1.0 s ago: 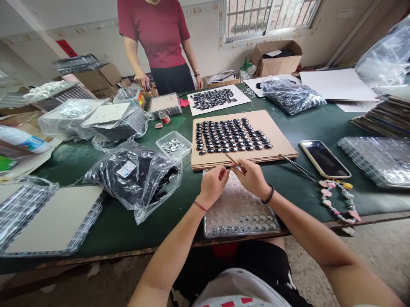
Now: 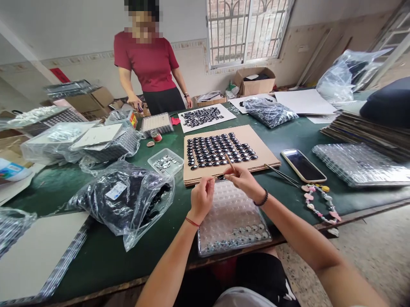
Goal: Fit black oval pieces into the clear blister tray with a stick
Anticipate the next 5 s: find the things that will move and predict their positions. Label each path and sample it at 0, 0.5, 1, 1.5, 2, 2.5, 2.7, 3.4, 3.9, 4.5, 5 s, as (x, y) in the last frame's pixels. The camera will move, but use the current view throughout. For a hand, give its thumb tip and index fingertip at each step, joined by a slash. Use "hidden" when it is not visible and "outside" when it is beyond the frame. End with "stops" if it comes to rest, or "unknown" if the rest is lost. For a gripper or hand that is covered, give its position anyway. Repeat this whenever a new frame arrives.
wooden stick: (231, 165) (245, 131) (245, 132) (250, 207) (233, 195) (228, 176) (230, 178) (228, 178) (229, 179) (233, 178) (232, 176)
black oval piece: (220, 177) (242, 139) (245, 139) hidden hidden hidden hidden hidden hidden hidden hidden
clear rhinestone: hidden hidden hidden hidden (224, 206) (219, 191) (220, 190) (219, 187) (216, 184) stops
left hand: (213, 182)/(213, 182) (216, 185)/(219, 184) (219, 188)/(222, 187) (225, 191)/(227, 188) (220, 185)/(223, 186) (218, 185)/(219, 196) (220, 185)/(221, 195) (217, 185)/(217, 192) (212, 182)/(214, 188) (214, 179)/(213, 179) (218, 183)/(218, 179)
right hand: (225, 174)/(225, 172) (245, 138)/(243, 138) (244, 135)/(244, 139) (239, 214)/(243, 223) (222, 202)/(227, 207) (219, 182)/(222, 189) (220, 181)/(223, 187) (220, 182)/(222, 186) (220, 181)/(221, 185) (222, 178)/(223, 183) (227, 175)/(225, 180)

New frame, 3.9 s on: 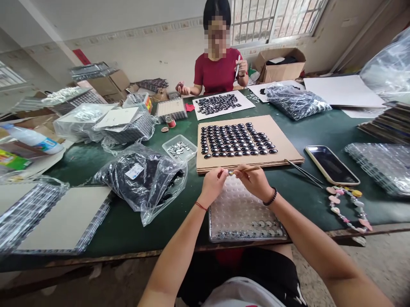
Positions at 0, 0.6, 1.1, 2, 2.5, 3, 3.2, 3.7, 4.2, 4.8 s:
wooden stick: (246, 170) (250, 168) (251, 167) (262, 169) (256, 168) (256, 171) (256, 173) (253, 171) (257, 170) (260, 171)
black oval piece: hidden hidden hidden hidden hidden hidden hidden (189, 183) (214, 173) (222, 176)
left hand: (227, 171)/(228, 177) (230, 168)/(227, 168) (235, 173)/(233, 168) (209, 160)/(201, 150) (195, 178)/(195, 183) (176, 184)/(174, 183) (172, 183)/(170, 180) (190, 173)/(194, 177) (216, 163)/(217, 168) (233, 172)/(231, 177)
right hand: (236, 171)/(236, 175) (239, 167)/(239, 173) (245, 165)/(242, 170) (250, 167)/(246, 172) (247, 167)/(246, 173) (247, 172)/(246, 177) (246, 173)/(245, 177) (245, 172)/(244, 177) (247, 170)/(245, 175) (249, 170)/(247, 175)

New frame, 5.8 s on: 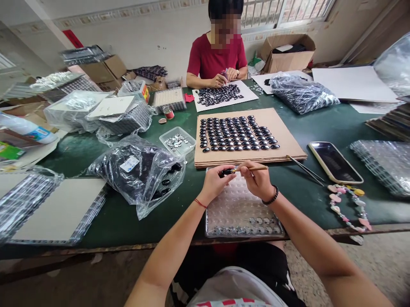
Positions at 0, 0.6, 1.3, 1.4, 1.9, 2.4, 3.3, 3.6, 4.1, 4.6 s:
wooden stick: (251, 169) (251, 169) (251, 169) (250, 169) (250, 170) (254, 159) (249, 159) (248, 160) (247, 160) (245, 161)
left hand: (236, 174)/(235, 168) (235, 176)/(235, 169) (235, 176)/(235, 170) (235, 176)/(236, 170) (235, 174)/(235, 169) (236, 174)/(236, 170) (231, 171)/(230, 163) (230, 171)/(228, 165) (230, 169)/(226, 166) (229, 168)/(225, 169)
right hand: (243, 168)/(238, 172) (244, 168)/(239, 173) (242, 169)/(238, 173) (241, 169)/(238, 174) (240, 169)/(238, 174) (252, 155)/(246, 169) (233, 167)/(230, 164) stops

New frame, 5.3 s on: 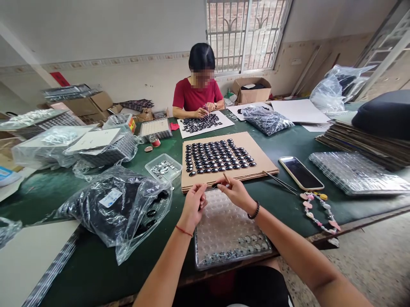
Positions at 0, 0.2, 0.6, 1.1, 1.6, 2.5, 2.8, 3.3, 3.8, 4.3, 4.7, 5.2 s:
wooden stick: (227, 180) (231, 173) (258, 133) (242, 140) (248, 154) (270, 209) (230, 176) (220, 192) (224, 190) (227, 186) (229, 182) (235, 178)
black oval piece: (215, 186) (218, 180) (246, 137) (237, 145) hidden hidden hidden hidden hidden hidden hidden hidden
black oval piece: hidden (200, 199) (205, 203) (208, 203) (204, 200) (208, 192) (197, 189) (206, 198) (204, 195) (201, 193) (201, 192) (205, 194)
clear rhinestone: hidden hidden hidden hidden hidden (255, 215) (224, 185) (212, 193) (211, 189) (212, 187) stops
left hand: (207, 185)/(204, 190) (203, 187)/(202, 188) (211, 198)/(207, 192) (210, 194)/(211, 191) (211, 192)/(212, 190) (217, 189)/(216, 192) (205, 185)/(207, 188) (215, 192)/(216, 194) (210, 189)/(210, 193) (208, 187)/(208, 191) (210, 188)/(208, 190) (216, 190)/(215, 188)
right hand: (218, 185)/(216, 184) (222, 178)/(221, 178) (247, 139)/(248, 140) (240, 146)/(240, 146) unknown

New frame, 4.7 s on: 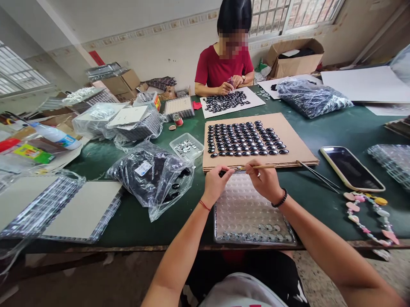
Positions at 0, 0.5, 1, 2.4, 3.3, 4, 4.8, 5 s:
wooden stick: (255, 167) (264, 163) (273, 160) (254, 174) (252, 172) (239, 169) (238, 169) (246, 161)
black oval piece: (222, 173) (227, 176) hidden (232, 176) (231, 174) (232, 175) (233, 175) (237, 171)
left hand: (233, 170)/(230, 172) (240, 173)/(238, 171) (215, 160)/(216, 158) (241, 179)/(240, 174) (233, 172)/(238, 171) (240, 172)/(240, 169) (240, 174)/(237, 169) (232, 169)/(230, 166)
right hand: (247, 167)/(247, 171) (253, 162)/(250, 168) (263, 159)/(258, 163) (243, 174)/(242, 179) (241, 172)/(239, 178) (237, 173)/(232, 173) (241, 176)/(236, 180) (243, 169)/(240, 169)

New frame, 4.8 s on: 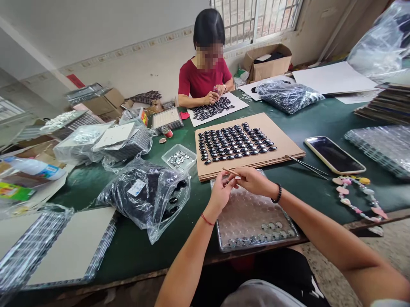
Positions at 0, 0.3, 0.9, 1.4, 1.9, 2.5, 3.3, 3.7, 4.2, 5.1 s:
wooden stick: (233, 173) (239, 163) (257, 116) (259, 116) (283, 191) (299, 200) (244, 176) (248, 174) (250, 166) (261, 161)
black oval piece: (229, 180) (232, 174) (256, 124) (259, 121) hidden hidden hidden hidden hidden hidden
clear rhinestone: hidden hidden hidden hidden hidden (278, 209) (232, 179) (230, 175) (232, 172) (237, 176)
left hand: (236, 178)/(232, 173) (227, 173)/(225, 171) (226, 175)/(227, 172) (223, 172)/(234, 175) (231, 181)/(229, 178) (228, 173)/(231, 177) (232, 178)/(233, 185) (226, 175)/(228, 181) (230, 175)/(229, 170) (198, 165)/(206, 168)
right hand: (237, 180)/(233, 184) (237, 172)/(234, 173) (259, 123)/(257, 123) (258, 119)/(258, 121) (278, 190)/(267, 200) (282, 200)/(283, 209) (238, 180)/(237, 181) (238, 176)/(239, 178) (247, 164)/(245, 170) (254, 161)/(249, 167)

